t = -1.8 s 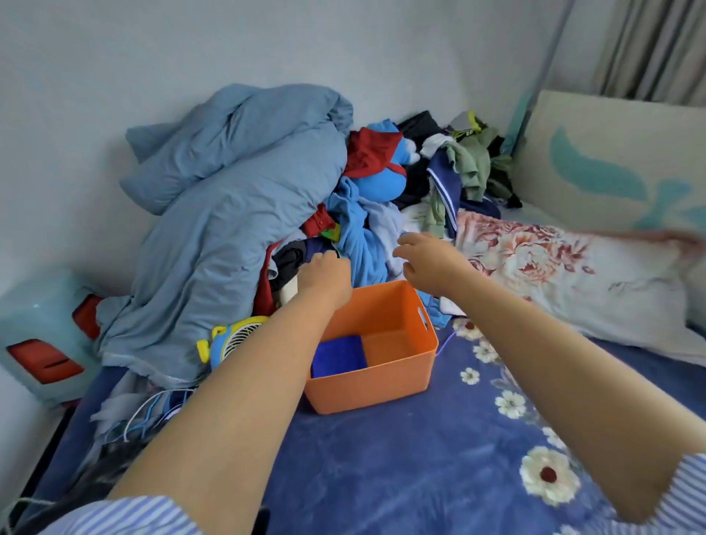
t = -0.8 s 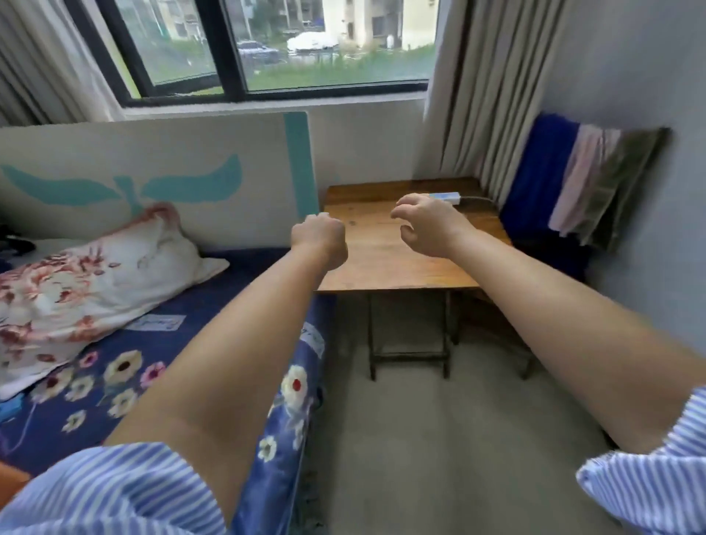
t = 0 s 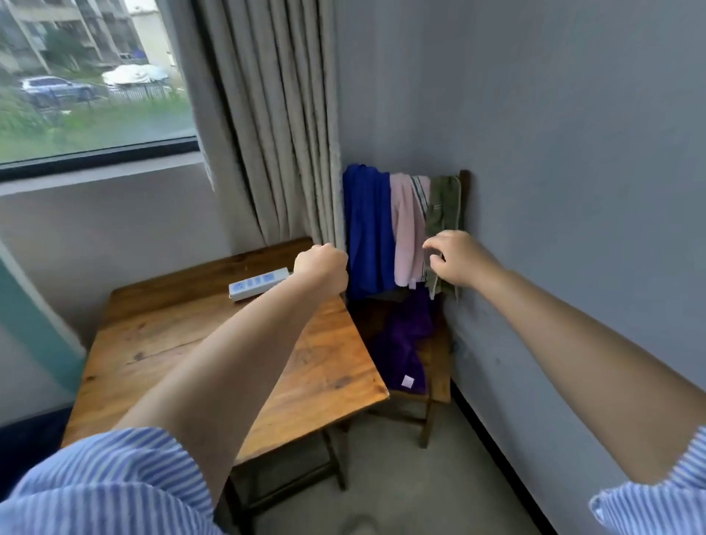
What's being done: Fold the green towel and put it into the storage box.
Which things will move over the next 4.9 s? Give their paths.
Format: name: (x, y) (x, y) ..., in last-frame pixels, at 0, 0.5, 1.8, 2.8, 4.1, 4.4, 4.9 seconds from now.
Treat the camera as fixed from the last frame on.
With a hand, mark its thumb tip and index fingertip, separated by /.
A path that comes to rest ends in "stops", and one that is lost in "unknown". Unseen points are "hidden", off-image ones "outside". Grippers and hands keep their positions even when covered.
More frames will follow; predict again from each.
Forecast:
green towel: (443, 215) (443, 215) (444, 218) (390, 264) (200, 361) (170, 309) (129, 270)
left hand: (335, 269)/(336, 268) (397, 201)/(394, 209) (429, 181)/(431, 183) (337, 212)/(353, 207) (74, 342)/(74, 342) (40, 246)/(42, 243) (19, 294)/(21, 295)
right hand: (436, 255)/(423, 246) (472, 198)/(468, 199) (461, 173)/(458, 177) (419, 171)/(421, 174) (218, 245)/(214, 243) (165, 187)/(161, 192) (172, 222)/(173, 226)

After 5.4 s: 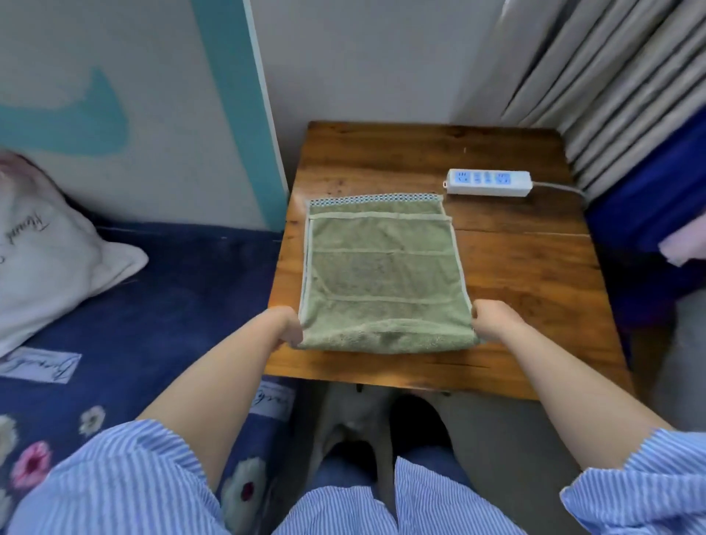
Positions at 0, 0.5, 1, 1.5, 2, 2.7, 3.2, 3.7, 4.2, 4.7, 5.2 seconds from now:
green towel: (384, 278) (385, 297) (385, 297) (383, 300) (377, 283) (378, 286) (378, 286) (379, 289) (374, 298) (409, 237) (408, 267)
left hand: (287, 341)/(287, 343) (292, 317)/(290, 325) (330, 245)/(322, 251) (328, 223)/(331, 223) (320, 202)/(318, 206) (316, 207)/(314, 215) (309, 218)/(309, 211) (301, 222)/(296, 221) (270, 218)/(272, 221) (241, 151)/(254, 151) (264, 149)/(271, 154)
right hand: (481, 328)/(476, 328) (465, 324)/(461, 328) (449, 226)/(445, 229) (440, 226)/(437, 229) (438, 200)/(437, 201) (433, 210)/(436, 214) (438, 208)/(438, 208) (450, 207)/(451, 205) (489, 225)/(477, 227) (626, 186)/(610, 169) (613, 176)/(594, 164)

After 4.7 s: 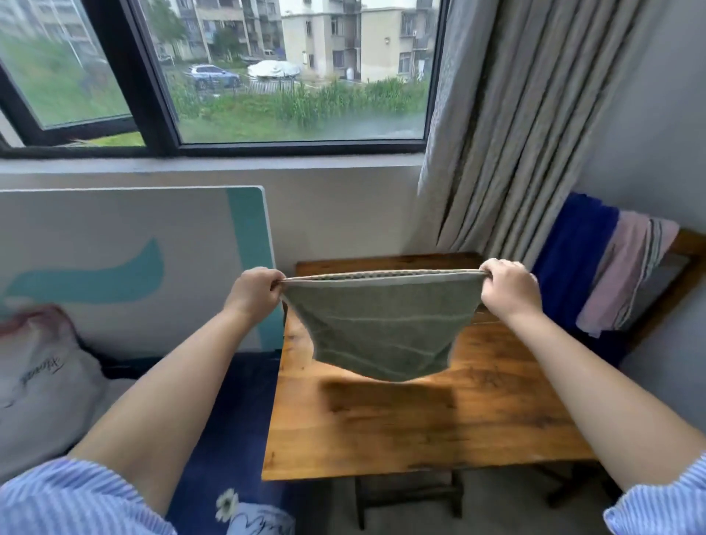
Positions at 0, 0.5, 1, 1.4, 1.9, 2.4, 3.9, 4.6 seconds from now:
green towel: (384, 324) (387, 349) (366, 266) (374, 360) (376, 397) (374, 398) (374, 398) (367, 341)
left hand: (277, 279)/(282, 279) (289, 278)/(291, 281) (279, 249)/(278, 251) (299, 395)/(308, 392) (293, 500)/(300, 497) (320, 406)/(319, 406) (323, 340)/(318, 329) (303, 296)/(308, 295)
right hand: (491, 275)/(483, 269) (488, 272)/(479, 268) (457, 239)/(449, 235) (462, 384)/(455, 388) (472, 474)/(464, 463) (398, 397)/(398, 393) (404, 329)/(406, 317) (417, 288)/(410, 286)

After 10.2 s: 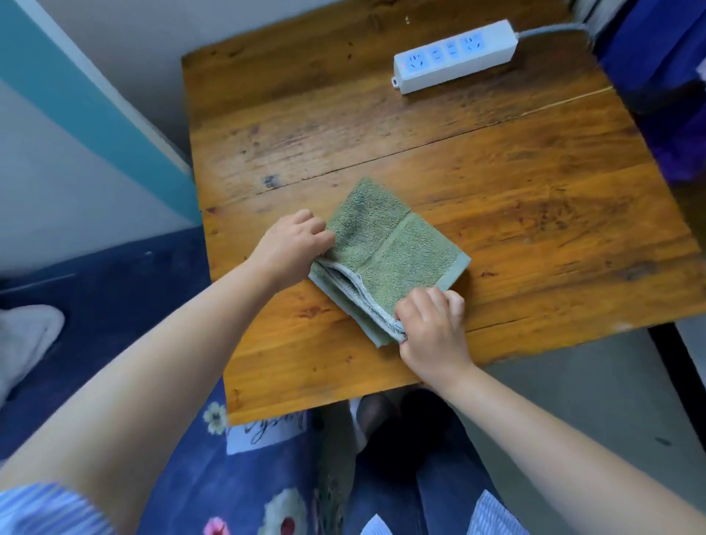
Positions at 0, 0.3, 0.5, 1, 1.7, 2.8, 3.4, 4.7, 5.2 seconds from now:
green towel: (386, 259) (377, 262) (373, 261) (364, 267) (373, 273) (359, 259) (349, 237) hidden hidden
left hand: (282, 266)/(306, 260) (282, 256)/(297, 245) (270, 256)/(278, 244) (307, 247)/(295, 249) (310, 260)/(282, 233) (407, 324)/(386, 288) (322, 330)/(321, 272) unknown
right hand: (420, 328)/(404, 321) (391, 346)/(382, 343) (383, 359)/(376, 346) (392, 243)/(381, 222) (362, 227)/(346, 199) (454, 270)/(431, 266) (391, 207)/(362, 192) unknown

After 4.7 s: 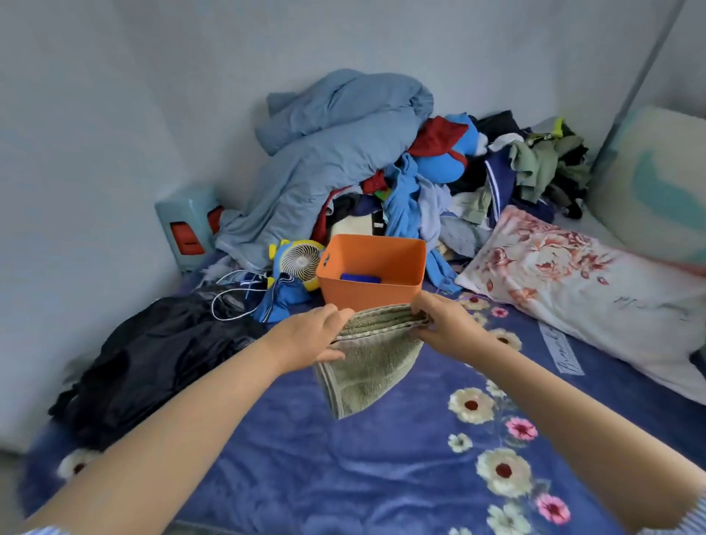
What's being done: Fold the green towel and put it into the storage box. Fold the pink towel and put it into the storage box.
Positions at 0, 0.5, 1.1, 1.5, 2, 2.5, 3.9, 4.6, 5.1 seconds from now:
green towel: (370, 355) (350, 265) (367, 228) (378, 253) (392, 296) (394, 304) (396, 282) (396, 282) hidden
left hand: (346, 354)/(352, 305) (329, 252)/(328, 239) (349, 221)/(351, 215) (365, 247)/(366, 246) (371, 306)/(374, 307) (376, 301)/(380, 297) (371, 239)/(372, 236) (394, 214)/(398, 210) outside
right hand: (411, 330)/(412, 315) (380, 252)/(378, 243) (388, 221)/(388, 216) (397, 248)/(397, 246) (407, 306)/(407, 307) (398, 315)/(395, 306) (400, 249)/(398, 248) (437, 222)/(438, 205) outside

